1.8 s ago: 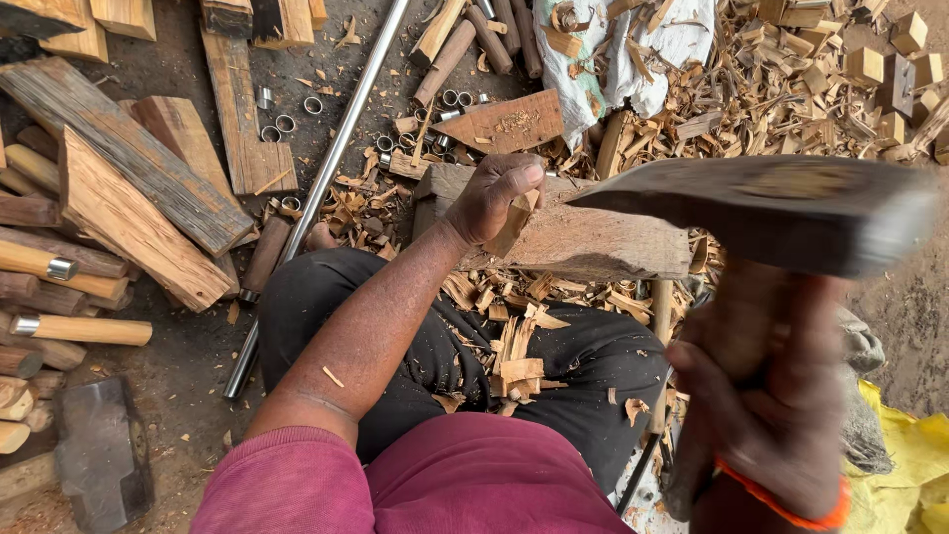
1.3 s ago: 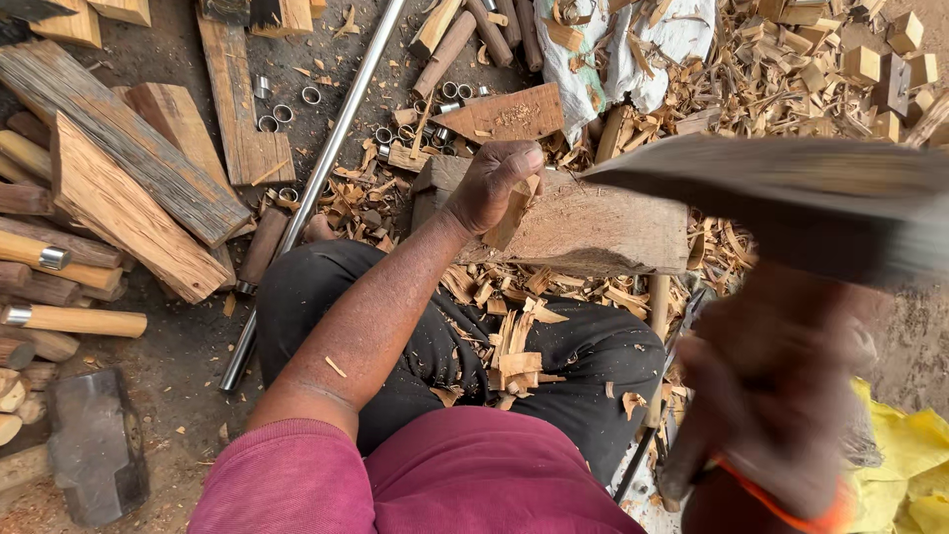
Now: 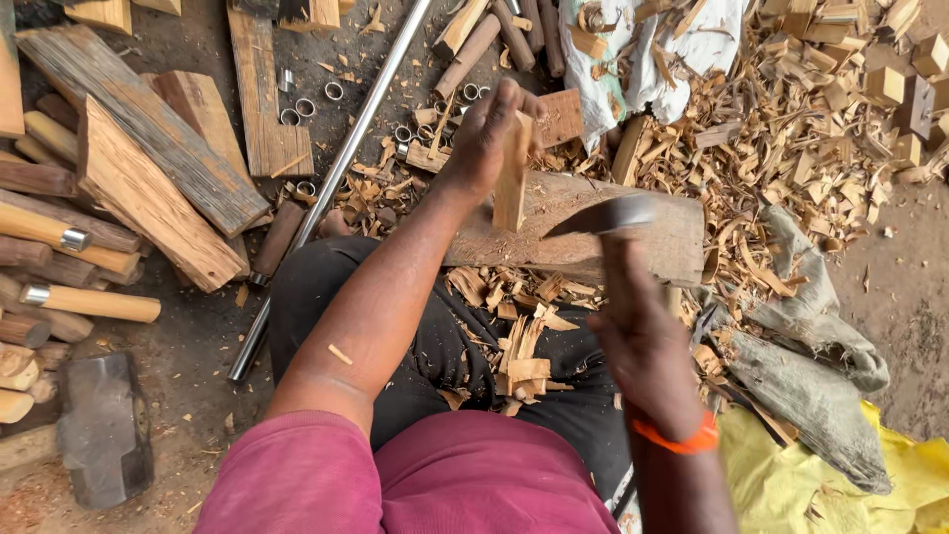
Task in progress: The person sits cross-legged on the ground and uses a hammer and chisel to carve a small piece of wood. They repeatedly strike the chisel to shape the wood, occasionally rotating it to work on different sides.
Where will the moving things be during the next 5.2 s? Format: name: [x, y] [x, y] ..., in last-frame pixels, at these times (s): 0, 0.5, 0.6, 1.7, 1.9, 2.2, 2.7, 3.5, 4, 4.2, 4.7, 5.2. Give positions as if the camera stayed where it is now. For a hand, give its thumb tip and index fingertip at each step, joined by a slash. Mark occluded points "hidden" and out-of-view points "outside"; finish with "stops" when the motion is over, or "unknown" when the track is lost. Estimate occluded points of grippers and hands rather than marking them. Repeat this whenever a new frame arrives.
small light wooden block: [513, 174] [577, 178] [574, 189] [524, 199] [525, 195] [529, 200] [540, 206] [543, 199] stops
adze hammer with steel head and wooden handle: [620, 252] [606, 268] [607, 274] [600, 274] [646, 274] [697, 273] [726, 269] [933, 306] [846, 286] [768, 272] [731, 266] [700, 268]
left hand: [521, 101]/[536, 122] [562, 225]/[564, 126] [556, 211]/[556, 155] [541, 148]/[542, 162] [533, 134]/[550, 165] [543, 148]/[552, 167] [554, 161]/[561, 182] [554, 159]/[564, 177] [553, 155]/[564, 175] [554, 155]/[564, 175] [552, 151]/[562, 172] [549, 146]/[561, 167]
right hand: [600, 319]/[640, 237] [584, 324]/[629, 258] [582, 326]/[628, 259] [579, 334]/[617, 264] [612, 346]/[659, 261] [630, 337]/[723, 246] [663, 335]/[787, 231] [720, 364]/[798, 317] [687, 342]/[748, 282] [651, 334]/[687, 293] [640, 332]/[708, 241] [631, 330]/[677, 243]

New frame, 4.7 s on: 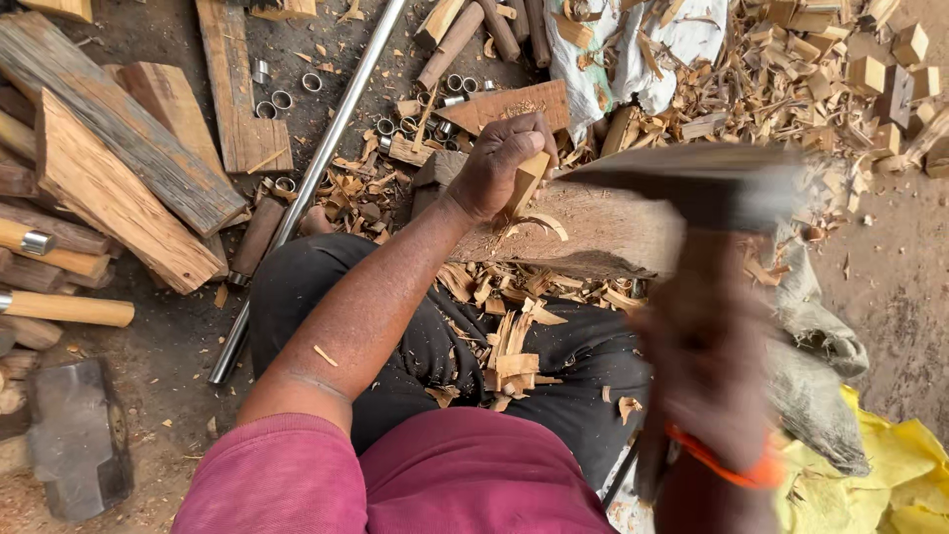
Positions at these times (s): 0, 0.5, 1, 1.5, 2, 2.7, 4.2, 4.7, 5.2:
small light wooden block: [525, 185] [524, 184] [515, 185] [507, 196] [504, 183] [496, 178] [483, 179] [488, 171] [502, 189]
adze hammer with steel head and wooden handle: [712, 255] [681, 257] [641, 258] [560, 246] [640, 248] [583, 248] [585, 240] [575, 251] [578, 249]
left hand: [535, 139]/[546, 160] [533, 134]/[545, 156] [527, 125]/[539, 145] [531, 131]/[534, 146] [515, 120]/[530, 145] [500, 116]/[514, 141] [498, 107]/[508, 137] [502, 102]/[507, 126] [526, 128]/[535, 155]
right hand: [623, 321]/[689, 231] [614, 318]/[659, 232] [599, 330]/[647, 233] [548, 308]/[580, 224] [592, 309]/[659, 207] [567, 321]/[593, 236] [560, 316]/[611, 216] [556, 310]/[592, 231] [562, 313]/[597, 236]

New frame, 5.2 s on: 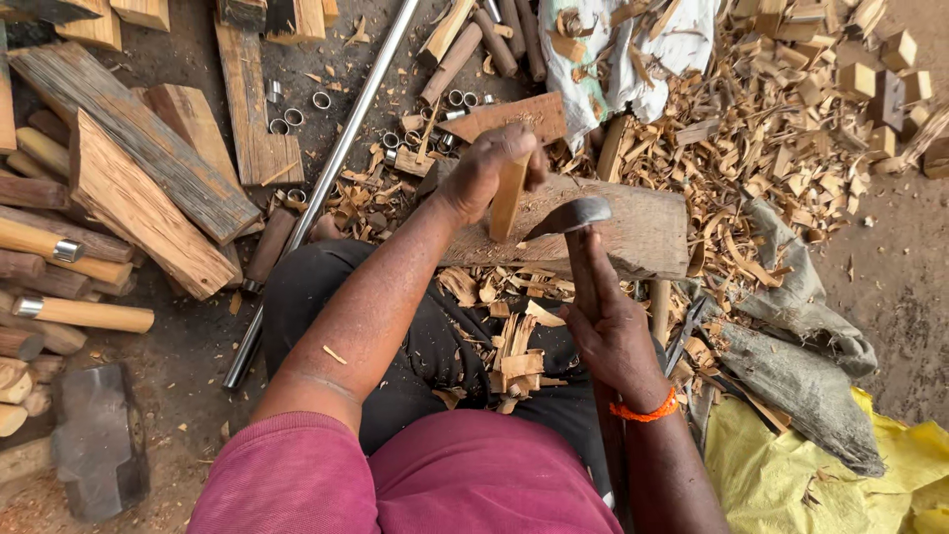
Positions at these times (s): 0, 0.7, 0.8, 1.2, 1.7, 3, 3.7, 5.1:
adze hammer with steel head and wooden handle: [581, 251] [614, 235] [726, 242] [572, 240] [601, 225] [814, 253] [569, 238] [558, 254]
right hand: [567, 313]/[598, 238] [585, 308]/[622, 212] [656, 315]/[745, 225] [570, 305]/[592, 217] [603, 285]/[656, 189] [636, 310]/[693, 218] [563, 289]/[586, 201] [552, 311]/[576, 235]

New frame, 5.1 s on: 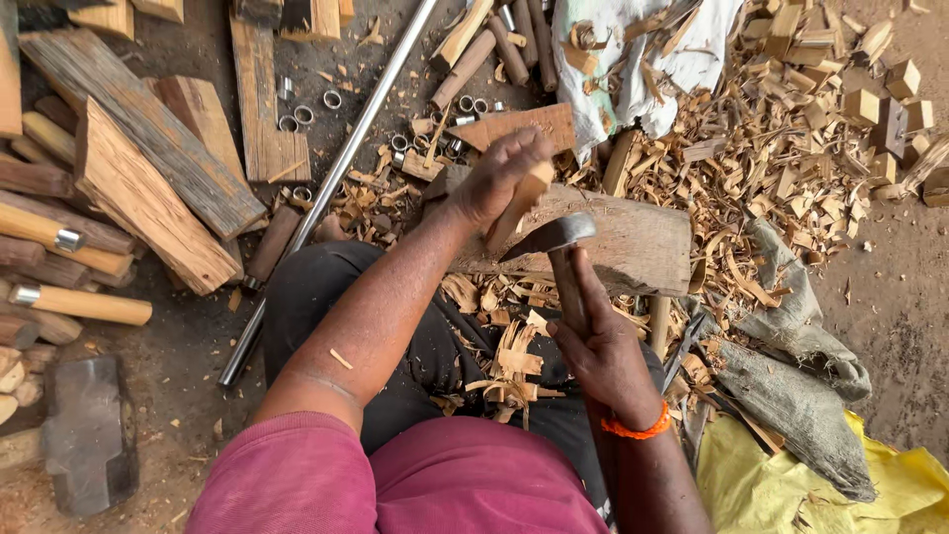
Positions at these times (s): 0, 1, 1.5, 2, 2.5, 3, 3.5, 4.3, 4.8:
adze hammer with steel head and wooden handle: [566, 268] [654, 244] [650, 249] [657, 252] [633, 263] [602, 274] [615, 281] [605, 257] [621, 252]
left hand: [541, 150]/[539, 169] [534, 161]/[534, 191] [532, 153]/[536, 180] [529, 146]/[534, 177] [532, 150]/[538, 155] [526, 138]/[530, 159] [523, 116]/[547, 132] [531, 149]/[527, 167] [540, 150]/[534, 175]
right hand: [556, 325]/[585, 250] [612, 302]/[674, 197] [631, 321]/[696, 235] [607, 319]/[635, 240] [582, 326]/[631, 242] [560, 330]/[587, 238] [589, 322]/[638, 260] [585, 327]/[627, 238] [589, 323]/[640, 227]

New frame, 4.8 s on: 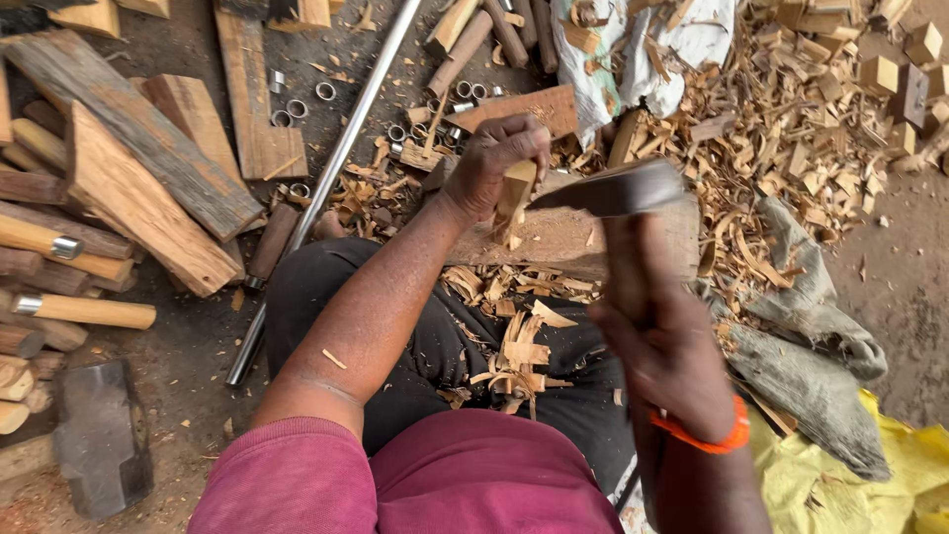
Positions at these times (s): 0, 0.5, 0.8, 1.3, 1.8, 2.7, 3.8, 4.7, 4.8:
small light wooden block: [513, 199] [509, 188] [513, 199] [529, 67] [540, 211] [521, 191] stops
adze hammer with steel head and wooden handle: [629, 240] [594, 255] [608, 264] [600, 253] [599, 246] [592, 255] [657, 226] [886, 278] [616, 218]
left hand: [542, 135]/[537, 161] [530, 105]/[532, 137] [544, 160]/[522, 157] [520, 138]/[523, 88] [511, 259]/[496, 236] [544, 135]/[542, 161] [555, 134]/[545, 164] stops
right hand: [597, 315]/[649, 214] [577, 313]/[610, 233] [585, 312]/[630, 250] [572, 304]/[619, 233] [572, 299]/[616, 228] [574, 311]/[613, 239] [607, 289]/[663, 170] [659, 314]/[729, 217] [611, 295]/[658, 197]

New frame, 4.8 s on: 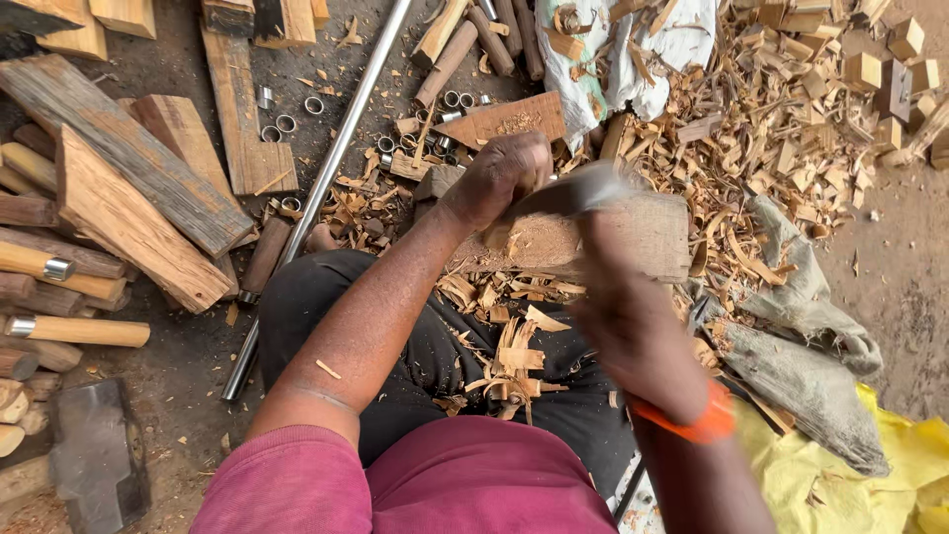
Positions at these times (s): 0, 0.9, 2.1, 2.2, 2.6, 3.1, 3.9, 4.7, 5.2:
small light wooden block: [509, 211] [507, 212] [504, 205] [497, 197] [509, 204] [516, 201] [495, 196] [500, 209] [506, 205]
adze hammer with steel head and wooden handle: [598, 233] [782, 280] [541, 266] [549, 265] [570, 254] [561, 258] [585, 282] [614, 278] [664, 292]
left hand: [539, 151]/[534, 179] [529, 147]/[527, 174] [520, 132]/[527, 159] [504, 123]/[515, 150] [538, 146]/[533, 161] [539, 140]/[538, 164] [507, 109]/[522, 160] [519, 155]/[516, 180] [534, 140]/[522, 168]
right hand: [596, 309]/[637, 212] [668, 341]/[771, 253] [538, 316]/[553, 228] [549, 321]/[567, 243] [555, 318]/[586, 234] [557, 318]/[571, 230] [572, 335]/[608, 265] [587, 338]/[622, 258] [629, 355]/[692, 260]

